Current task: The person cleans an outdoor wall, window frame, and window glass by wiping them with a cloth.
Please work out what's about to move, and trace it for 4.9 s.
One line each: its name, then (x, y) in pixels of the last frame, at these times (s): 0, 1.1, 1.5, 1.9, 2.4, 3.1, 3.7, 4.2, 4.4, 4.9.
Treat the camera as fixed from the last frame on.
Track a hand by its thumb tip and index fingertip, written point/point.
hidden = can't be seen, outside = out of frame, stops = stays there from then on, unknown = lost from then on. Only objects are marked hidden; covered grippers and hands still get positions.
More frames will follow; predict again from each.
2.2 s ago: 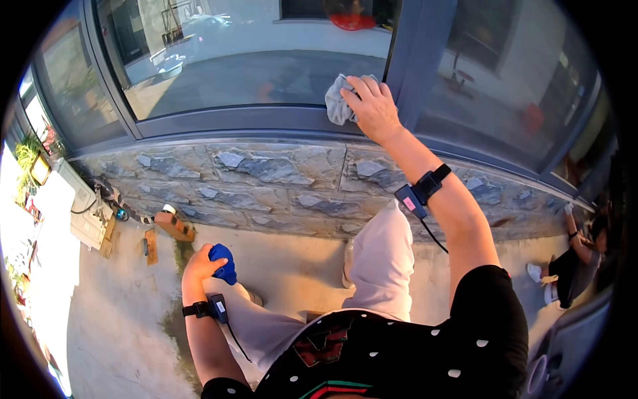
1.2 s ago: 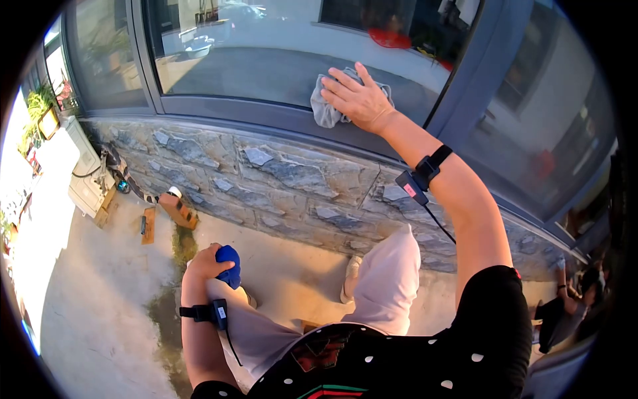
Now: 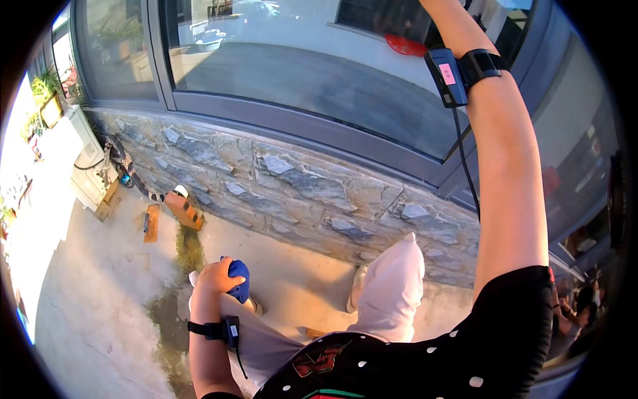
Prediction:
gray cloth: hidden outside (255, 104) outside (213, 44) outside (213, 32) (170, 85) (201, 107) (380, 151)
blue cloth: (238, 280) (299, 277) (287, 273) (292, 276) (303, 272) (296, 273) (302, 271) (294, 267) (289, 266) (288, 273)
left hand: (243, 279)/(231, 263) (302, 281)/(302, 263) (291, 273)/(290, 256) (293, 279)/(295, 262) (304, 274)/(306, 259) (295, 276)/(296, 259) (297, 276)/(299, 263) (290, 269)/(291, 259) (286, 269)/(286, 256) (286, 276)/(286, 259)
right hand: outside outside (267, 105)/(250, 94) outside (231, 36)/(212, 27) outside outside (181, 74)/(166, 71) (213, 98)/(198, 95) (399, 156)/(377, 138)

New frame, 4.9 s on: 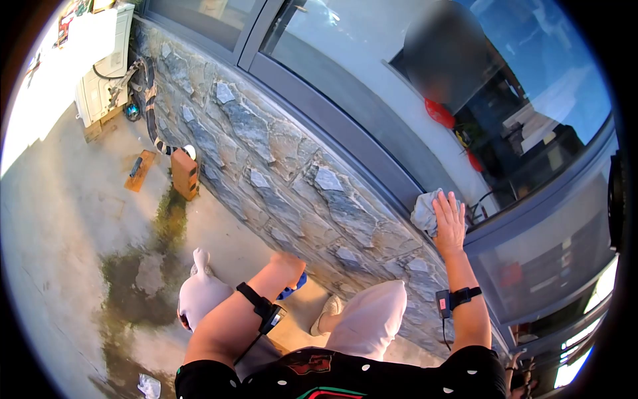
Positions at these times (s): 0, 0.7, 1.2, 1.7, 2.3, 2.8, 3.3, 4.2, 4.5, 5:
gray cloth: (427, 211) (330, 122) (249, 74) (262, 94) (410, 221) (376, 183) (299, 88) (390, 210) (427, 250) (368, 191)
blue cloth: (294, 285) (307, 282) (275, 269) (299, 268) (284, 274) (299, 281) (305, 275) (282, 269) (283, 277) (295, 279)
left hand: (293, 288)/(295, 271) (298, 284)/(301, 280) (297, 277)/(301, 272) (293, 270)/(295, 261) (287, 274)/(288, 257) (297, 283)/(297, 267) (301, 278)/(300, 263) (286, 272)/(287, 253) (290, 280)/(289, 260) (301, 281)/(300, 263)
right hand: (438, 221)/(432, 201) (343, 131)/(329, 105) (257, 74)/(246, 56) (275, 103)/(266, 84) (419, 236)/(415, 214) (385, 186)/(378, 166) (271, 89)/(264, 77) (398, 227)/(394, 206) (431, 263)/(432, 246) (375, 195)/(377, 184)

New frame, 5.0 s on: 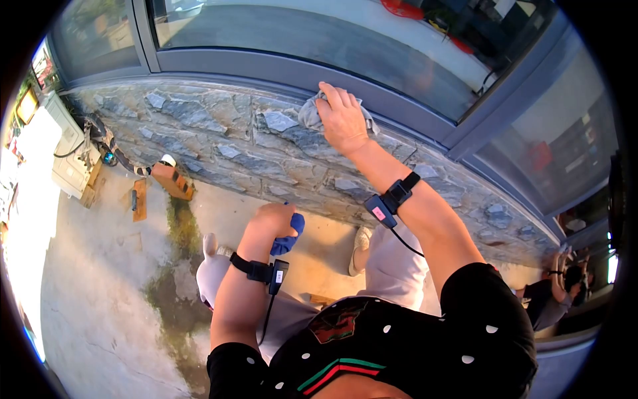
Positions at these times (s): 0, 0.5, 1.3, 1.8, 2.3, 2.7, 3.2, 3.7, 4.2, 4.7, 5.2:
gray cloth: (315, 114) (259, 79) (431, 151) (425, 127) (383, 116) (452, 149) (389, 130) (453, 165) (466, 172) (459, 159) (494, 125)
blue cloth: (289, 233) (290, 225) (273, 253) (275, 243) (282, 238) (277, 244) (280, 238) (278, 243) (272, 245) (267, 255) (247, 235)
left hand: (294, 234)/(289, 215) (296, 225)/(292, 206) (280, 253)/(274, 234) (281, 242)/(277, 223) (289, 239)/(283, 220) (285, 245)/(280, 225) (287, 239)/(281, 220) (287, 243)/(281, 223) (281, 246)/(274, 228) (277, 256)/(270, 239) (252, 234)/(244, 214)
right hand: (326, 114)/(321, 101) (231, 95)/(228, 85) (440, 159)/(441, 142) (433, 131)/(437, 121) (397, 118)/(398, 110) (456, 156)/(461, 142) (405, 135)/(403, 121) (456, 178)/(464, 161) (469, 182)/(476, 167) (464, 170)/(473, 159) (495, 138)/(506, 128)

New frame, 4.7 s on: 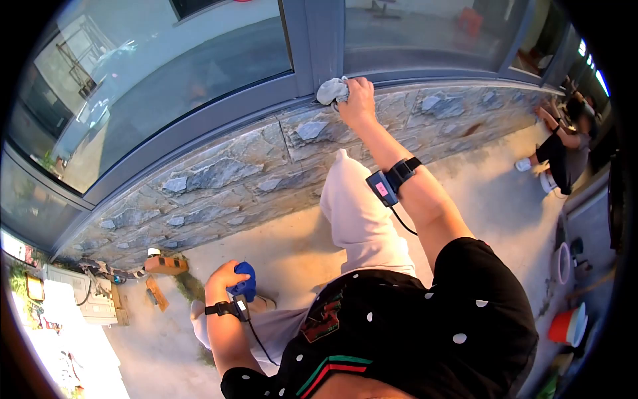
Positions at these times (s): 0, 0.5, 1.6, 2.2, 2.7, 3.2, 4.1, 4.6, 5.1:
gray cloth: (333, 92) (317, 39) hidden (329, 98) (323, 1) outside (294, 82) hidden hidden
blue cloth: (242, 281) (212, 277) (221, 277) (222, 276) (222, 276) (222, 276) (218, 282) (217, 283) (214, 278)
left hand: (248, 278)/(239, 267) (214, 275)/(203, 263) (226, 284)/(221, 271) (227, 285)/(221, 272) unknown
right hand: (347, 98)/(348, 81) (333, 48)/(332, 29) outside (342, 90)/(334, 81) unknown

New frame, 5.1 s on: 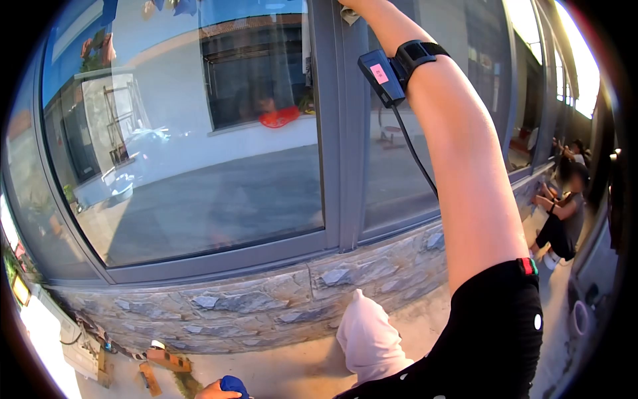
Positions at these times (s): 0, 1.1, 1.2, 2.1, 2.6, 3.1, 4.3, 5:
gray cloth: (349, 15) (316, 22) (359, 31) (317, 30) (319, 89) hidden (330, 254) (398, 220)
right hand: outside (347, 24)/(328, 7) outside (347, 35)/(333, 21) (345, 88)/(329, 72) unknown

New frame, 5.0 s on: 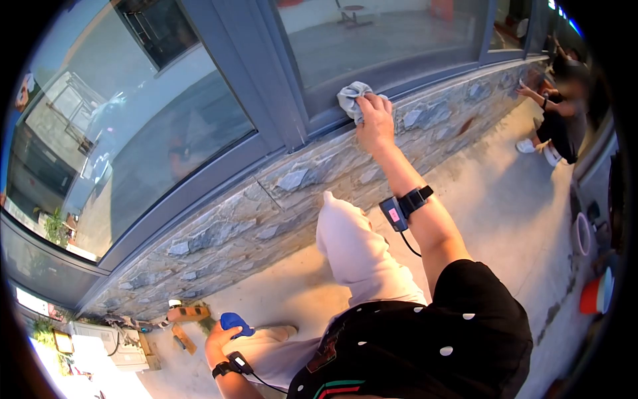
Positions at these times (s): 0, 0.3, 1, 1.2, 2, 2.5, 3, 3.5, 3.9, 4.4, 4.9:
gray cloth: (354, 100) (319, 124) (401, 121) (352, 142) (356, 157) (314, 168) (339, 177) (366, 159) (343, 195) (339, 184) (305, 207)
blue cloth: (235, 324) (235, 322) (235, 324) (236, 323) (234, 326) (234, 325) (239, 311) (249, 293) (249, 287) (261, 278) (266, 274)
left hand: (240, 329)/(234, 320) (241, 326)/(233, 318) (239, 329)/(232, 320) (240, 326)/(233, 318) (238, 329)/(230, 321) (238, 328)/(231, 320) (244, 317)/(236, 307) (252, 299)/(243, 285) (255, 292)/(247, 280) (268, 284)/(255, 274) (271, 281)/(258, 270)
right hand: (363, 121)/(357, 98) (341, 140)/(325, 127) (388, 131)/(398, 124) (332, 159)/(351, 141) (338, 168)/(355, 157) (327, 181)/(318, 162) (326, 182)/(335, 179) (369, 151)/(364, 148) (336, 191)/(333, 191) (346, 175)/(339, 173) (312, 198)/(305, 196)

